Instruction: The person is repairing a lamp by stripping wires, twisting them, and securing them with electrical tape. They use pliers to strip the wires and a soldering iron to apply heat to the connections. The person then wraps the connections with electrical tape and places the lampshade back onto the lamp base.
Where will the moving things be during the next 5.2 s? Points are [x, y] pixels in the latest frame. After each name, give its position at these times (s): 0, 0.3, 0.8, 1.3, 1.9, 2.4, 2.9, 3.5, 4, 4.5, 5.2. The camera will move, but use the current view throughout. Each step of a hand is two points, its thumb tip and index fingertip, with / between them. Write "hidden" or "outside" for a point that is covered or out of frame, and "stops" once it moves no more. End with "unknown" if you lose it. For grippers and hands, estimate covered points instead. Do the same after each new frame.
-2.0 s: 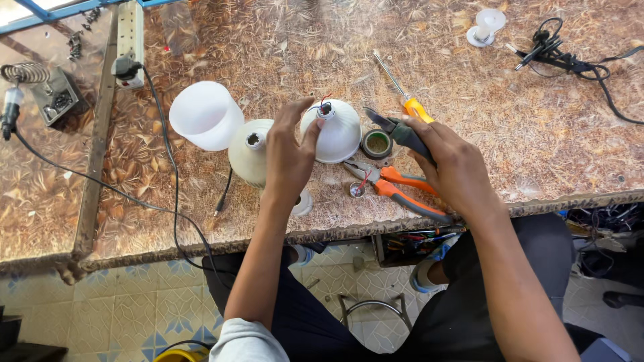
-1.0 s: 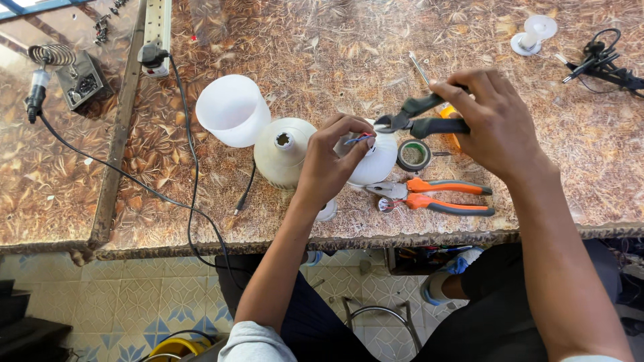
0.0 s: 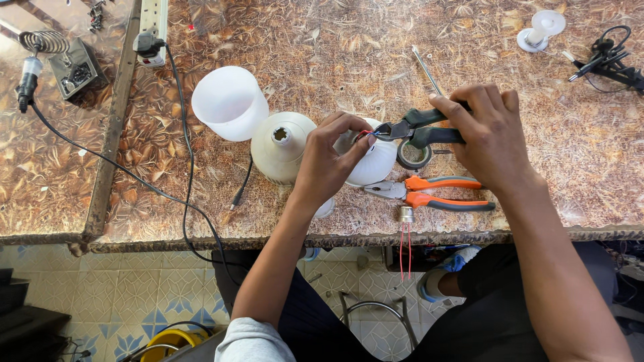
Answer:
right hand: [448, 122]/[434, 99] [441, 124]/[431, 107] [445, 118]/[429, 103] [441, 116]/[431, 94] [432, 125]/[434, 112] [446, 117]/[433, 101] [452, 112]/[435, 92] [444, 113]/[430, 95] [433, 130]/[432, 117] [433, 129]/[432, 115] [429, 122]/[427, 98]

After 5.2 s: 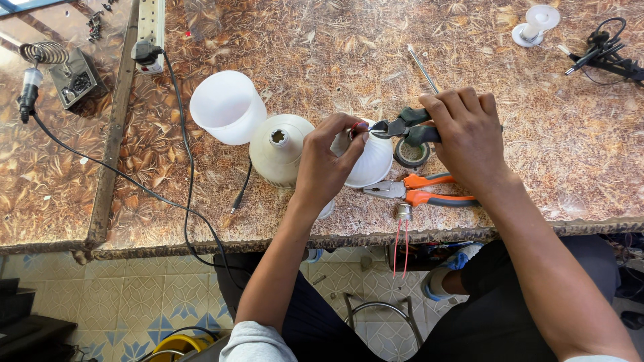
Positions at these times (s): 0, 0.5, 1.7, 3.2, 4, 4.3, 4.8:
left hand: [364, 134]/[366, 131] [366, 135]/[366, 132] [350, 134]/[352, 122] [363, 135]/[364, 134] [365, 138]/[364, 137] stops
right hand: [426, 120]/[423, 97] [427, 122]/[424, 104] [451, 117]/[433, 101] [436, 122]/[424, 101] [433, 122]/[424, 113] [423, 128]/[422, 122] [434, 112]/[424, 99]

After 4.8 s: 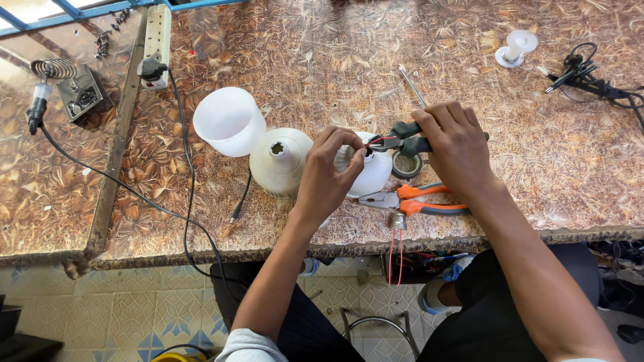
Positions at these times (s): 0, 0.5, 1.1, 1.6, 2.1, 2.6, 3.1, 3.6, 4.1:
dark green wire cutters: [410, 139] [409, 140] [407, 145] [413, 134] [415, 113] [403, 125] [402, 130] [401, 132] [409, 128]
left hand: [362, 152]/[361, 152] [362, 152]/[361, 151] [364, 153]/[363, 152] [364, 152]/[365, 150] [361, 151]/[362, 146] [361, 148]/[359, 147] [363, 149]/[360, 146] [364, 149]/[360, 142] [366, 161]/[346, 132]
right hand: [425, 127]/[416, 115] [421, 127]/[414, 115] [419, 138]/[419, 131] [429, 133]/[422, 123] [429, 104]/[418, 89] [411, 107]/[402, 95] [419, 112]/[403, 99] [417, 122]/[404, 111] [425, 126]/[414, 108]

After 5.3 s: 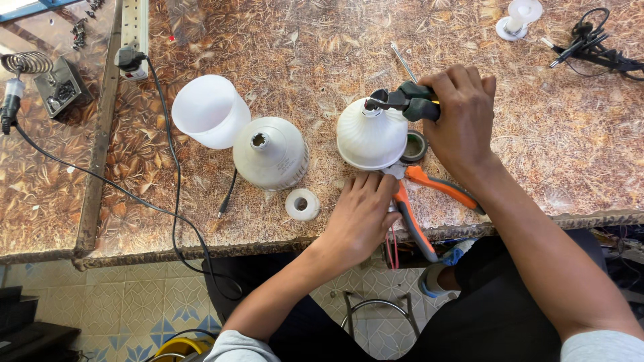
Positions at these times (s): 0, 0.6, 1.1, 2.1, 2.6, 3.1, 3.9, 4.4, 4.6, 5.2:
dark green wire cutters: [415, 102] [435, 90] [427, 99] [398, 154] [402, 150] [396, 154] [397, 154] [397, 157] [398, 155] [402, 153]
white ribbed bulb housing with wires: [371, 134] [393, 109] [381, 120] [368, 189] [367, 187] [373, 197] [373, 197] [372, 196] [373, 196] [379, 204]
metal bulb cap with red wires: hidden hidden [345, 163] [324, 107] stops
left hand: [398, 217]/[392, 195] [351, 174]/[360, 141] [381, 194]/[374, 189] [367, 173]/[366, 168] [359, 175]/[365, 174] [360, 182]/[368, 178] [361, 181]/[367, 176] [359, 181]/[364, 176] [361, 181]/[367, 176] [367, 187]/[373, 183]
right hand: [431, 104]/[420, 86] [452, 95]/[444, 74] [444, 110]/[430, 81] [409, 146]/[392, 127] [402, 125]/[388, 111] [395, 129]/[382, 111] [395, 130]/[385, 117] [401, 130]/[393, 126] [397, 129]/[394, 124] [399, 126]/[391, 113]

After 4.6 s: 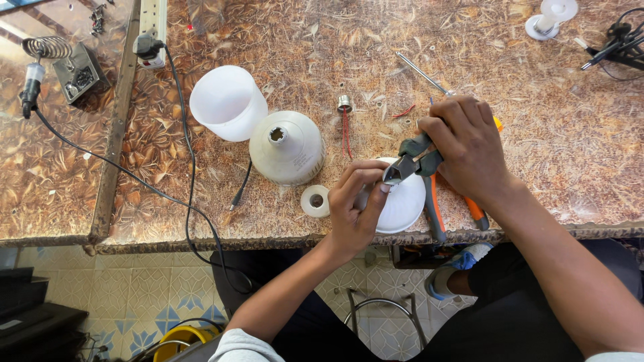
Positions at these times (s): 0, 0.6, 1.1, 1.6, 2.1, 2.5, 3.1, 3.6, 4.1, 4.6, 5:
dark green wire cutters: [420, 156] [426, 154] [427, 154] [427, 156] [417, 160] [423, 152] [431, 144] [440, 129] [436, 147] [442, 127] [437, 129]
white ribbed bulb housing with wires: [394, 197] [400, 206] [399, 211] [401, 213] [400, 215] [398, 206] [386, 191] [390, 190] stops
left hand: [383, 182]/[389, 177] [390, 188]/[396, 184] [390, 185]/[400, 186] [390, 186]/[400, 187] [387, 184]/[393, 186] [389, 179]/[395, 181] [383, 177]/[390, 173] [398, 190]/[399, 179] [388, 186]/[391, 180] [399, 188]/[390, 176] [430, 205]/[415, 156]
right hand: [420, 129]/[418, 124] [424, 126]/[416, 112] [429, 125]/[418, 111] [420, 135]/[420, 112] [411, 141]/[409, 138] [408, 151]/[410, 133] [437, 118]/[421, 106] [472, 126]/[440, 88] [443, 114]/[424, 100] [465, 103]/[442, 83] [452, 102]/[439, 84]

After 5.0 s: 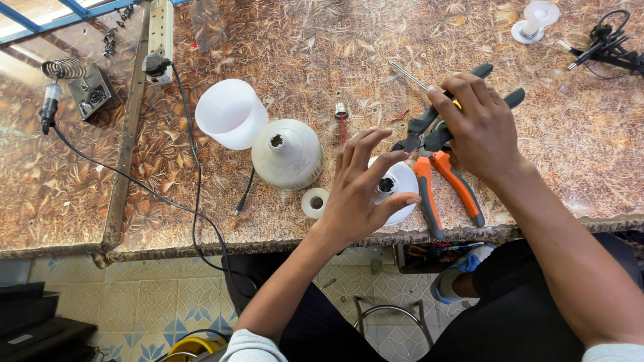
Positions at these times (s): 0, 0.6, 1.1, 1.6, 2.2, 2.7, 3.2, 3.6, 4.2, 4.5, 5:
dark green wire cutters: [429, 131] [439, 122] [433, 129] [426, 137] [425, 146] [424, 145] [423, 148] [422, 149] [420, 150] stops
left hand: [422, 201]/[406, 156] [401, 197]/[392, 171] [394, 187]/[395, 178] [395, 183]/[394, 179] [391, 177]/[389, 175] [393, 180]/[389, 176] [392, 178]/[388, 175] [389, 177]/[387, 173] [395, 180]/[388, 174] stops
right hand: [441, 105]/[428, 89] [465, 97]/[441, 84] [454, 108]/[430, 95] [441, 112]/[423, 102] [436, 113]/[417, 107] [435, 112]/[419, 106] [432, 122]/[416, 109] [433, 123]/[417, 116] [422, 127]/[415, 124] [415, 135]/[413, 128] [408, 149]/[405, 135]

